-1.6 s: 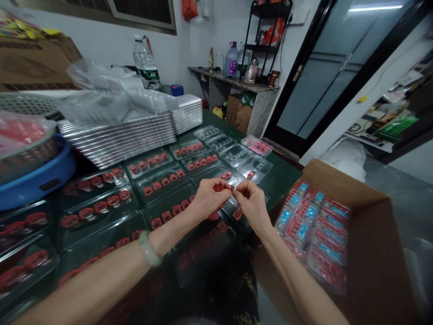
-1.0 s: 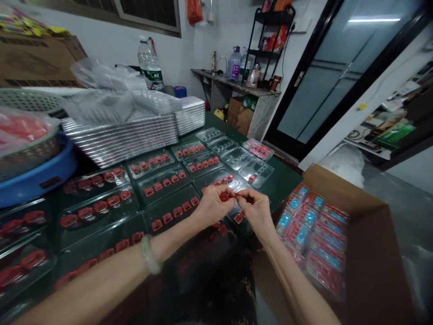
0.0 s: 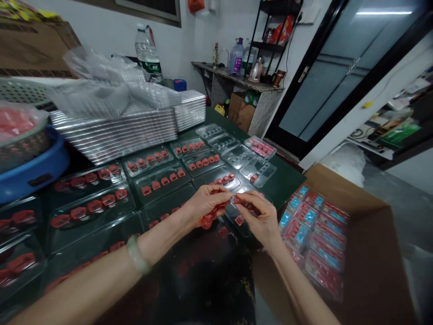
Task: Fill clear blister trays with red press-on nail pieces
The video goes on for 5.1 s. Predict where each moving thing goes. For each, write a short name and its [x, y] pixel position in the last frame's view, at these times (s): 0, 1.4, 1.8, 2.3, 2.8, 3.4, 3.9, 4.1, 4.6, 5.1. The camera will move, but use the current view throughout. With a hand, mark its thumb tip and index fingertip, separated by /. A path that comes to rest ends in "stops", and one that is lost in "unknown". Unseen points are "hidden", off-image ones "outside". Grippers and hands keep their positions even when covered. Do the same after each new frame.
bunch of red nail pieces: [212, 215] [212, 201] [216, 194] [221, 194] [224, 205] [224, 205] [226, 210] [225, 212] [225, 198] [219, 198]
red nail piece: [233, 200] [258, 174] stops
red nail piece: hidden hidden hidden hidden [238, 190] [240, 195] [242, 194] [244, 197] [267, 167] [262, 168]
left hand: [237, 195]/[235, 199] [224, 180]/[229, 186] [221, 175]/[228, 178] [227, 178]/[232, 180] [238, 192]/[238, 190] [241, 199]/[238, 202] [240, 196]/[240, 199] [241, 197]/[242, 199] [235, 185]/[238, 187] [229, 190]/[230, 185]
right hand: [240, 206]/[236, 197] [257, 174]/[256, 175] [245, 187]/[242, 174] [239, 198]/[236, 189] [243, 193]/[237, 189] [245, 195]/[239, 194] [245, 201]/[243, 190] [247, 203]/[245, 194] [268, 170]/[267, 169] [263, 168]/[261, 167]

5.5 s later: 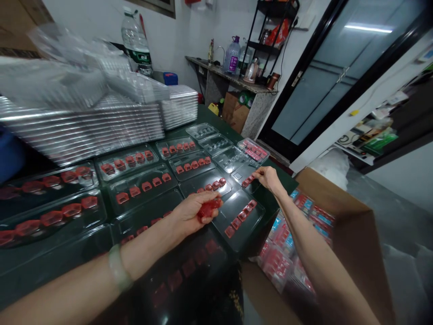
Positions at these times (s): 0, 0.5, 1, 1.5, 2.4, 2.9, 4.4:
bunch of red nail pieces: [208, 208] [211, 208] [212, 216] [212, 218] [219, 203] [210, 202] [216, 207]
red nail piece: hidden hidden [229, 200] [232, 203] [264, 166] [260, 170] [258, 170]
left hand: [218, 194]/[220, 195] [221, 194]/[225, 193] [229, 200]/[231, 199] [229, 203]/[230, 205] [231, 188]/[235, 192] [219, 186]/[224, 192] [238, 201]/[236, 201]
right hand: [254, 174]/[253, 176] [240, 195]/[235, 181] [234, 204]/[232, 202] [235, 205]/[236, 211] [265, 167]/[264, 167] [259, 170]/[259, 172] [240, 200]/[235, 199]

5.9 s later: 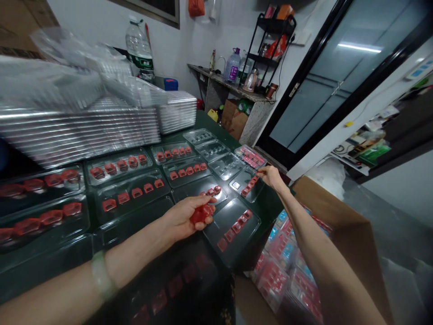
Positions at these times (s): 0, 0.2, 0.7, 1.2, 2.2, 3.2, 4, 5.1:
bunch of red nail pieces: [201, 214] [200, 214] [200, 210] [196, 215] [184, 223] [187, 216] [190, 224] [174, 215]
red nail piece: hidden hidden hidden hidden [201, 201] [200, 217] [203, 221] [220, 172]
left hand: [212, 198]/[215, 201] [211, 198]/[214, 202] [206, 195]/[215, 196] [204, 197]/[212, 201] [200, 202]/[199, 204] [202, 222]/[201, 228] [208, 211]/[204, 214] [190, 195]/[192, 196]
right hand: [259, 175]/[257, 173] [258, 175]/[257, 175] [254, 175]/[253, 170] [209, 210]/[207, 209] [203, 207]/[203, 203] [204, 222]/[211, 221] [207, 225]/[202, 216] [220, 172]/[220, 173]

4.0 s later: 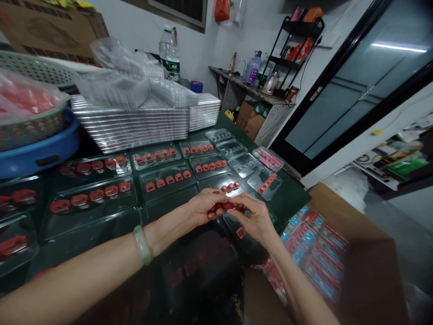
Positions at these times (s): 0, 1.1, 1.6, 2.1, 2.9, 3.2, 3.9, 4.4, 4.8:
bunch of red nail pieces: [217, 208] [204, 199] [207, 196] [210, 205] [207, 208] [206, 207] [206, 211] stops
red nail piece: [229, 206] [238, 169] stops
red nail piece: hidden hidden hidden [222, 192] [221, 201] [221, 203] [217, 203] [215, 206] [218, 203]
left hand: [233, 199]/[229, 201] [218, 183]/[219, 185] [217, 185]/[220, 186] [225, 186]/[224, 196] [223, 195]/[224, 202] [224, 200]/[225, 203] [217, 203]/[224, 197] [219, 205]/[220, 206] [225, 202]/[225, 204]
right hand: [232, 210]/[228, 202] [238, 169]/[238, 169] [226, 183]/[223, 174] [225, 195]/[222, 192] [225, 201]/[223, 201] [226, 202]/[225, 204] [227, 204]/[223, 206] [223, 206]/[218, 208] [226, 207]/[223, 198]

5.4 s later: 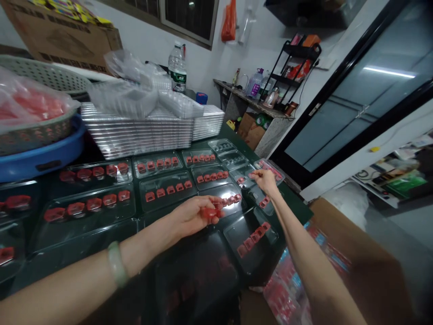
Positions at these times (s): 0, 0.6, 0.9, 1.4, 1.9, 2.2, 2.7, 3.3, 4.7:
bunch of red nail pieces: [210, 213] [204, 208] [205, 212] [210, 218] [207, 218] [192, 216] [201, 221] [205, 224] [210, 222]
red nail piece: hidden hidden hidden [224, 214] [227, 218] [238, 218] [226, 225] [213, 227] [228, 218]
left hand: [217, 209]/[222, 200] [209, 187]/[218, 192] [206, 182]/[221, 196] [225, 202]/[227, 208] [219, 204]/[223, 198] [200, 197]/[208, 196] [216, 208]/[222, 204] [221, 205]/[221, 211] [231, 214]/[228, 216]
right hand: [252, 174]/[251, 175] [246, 178]/[246, 178] [229, 188]/[226, 182] [227, 201]/[223, 207] [235, 201]/[234, 208] [244, 201]/[242, 208] [232, 204]/[229, 212] [224, 214]/[221, 216] [231, 218]/[227, 212]

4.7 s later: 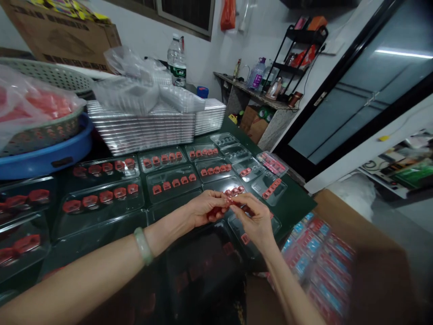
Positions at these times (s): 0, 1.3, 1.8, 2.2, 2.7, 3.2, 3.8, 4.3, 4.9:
bunch of red nail pieces: [214, 211] [207, 195] [209, 195] [207, 194] [215, 192] [215, 202] [216, 210] [218, 204] [210, 206]
red nail piece: [230, 201] [251, 167] stops
left hand: [234, 203]/[231, 205] [215, 186]/[218, 183] [218, 186]/[219, 184] [217, 186]/[219, 186] [220, 182]/[227, 179] [227, 183]/[232, 193] [225, 195]/[231, 207] [222, 202]/[223, 202] [228, 194]/[227, 200]
right hand: [234, 207]/[230, 202] [251, 168]/[250, 171] [251, 170]/[249, 171] [253, 169]/[249, 170] [252, 168]/[251, 161] [227, 193]/[224, 189] [225, 195]/[223, 192] [227, 198]/[222, 197] [233, 200]/[230, 189]

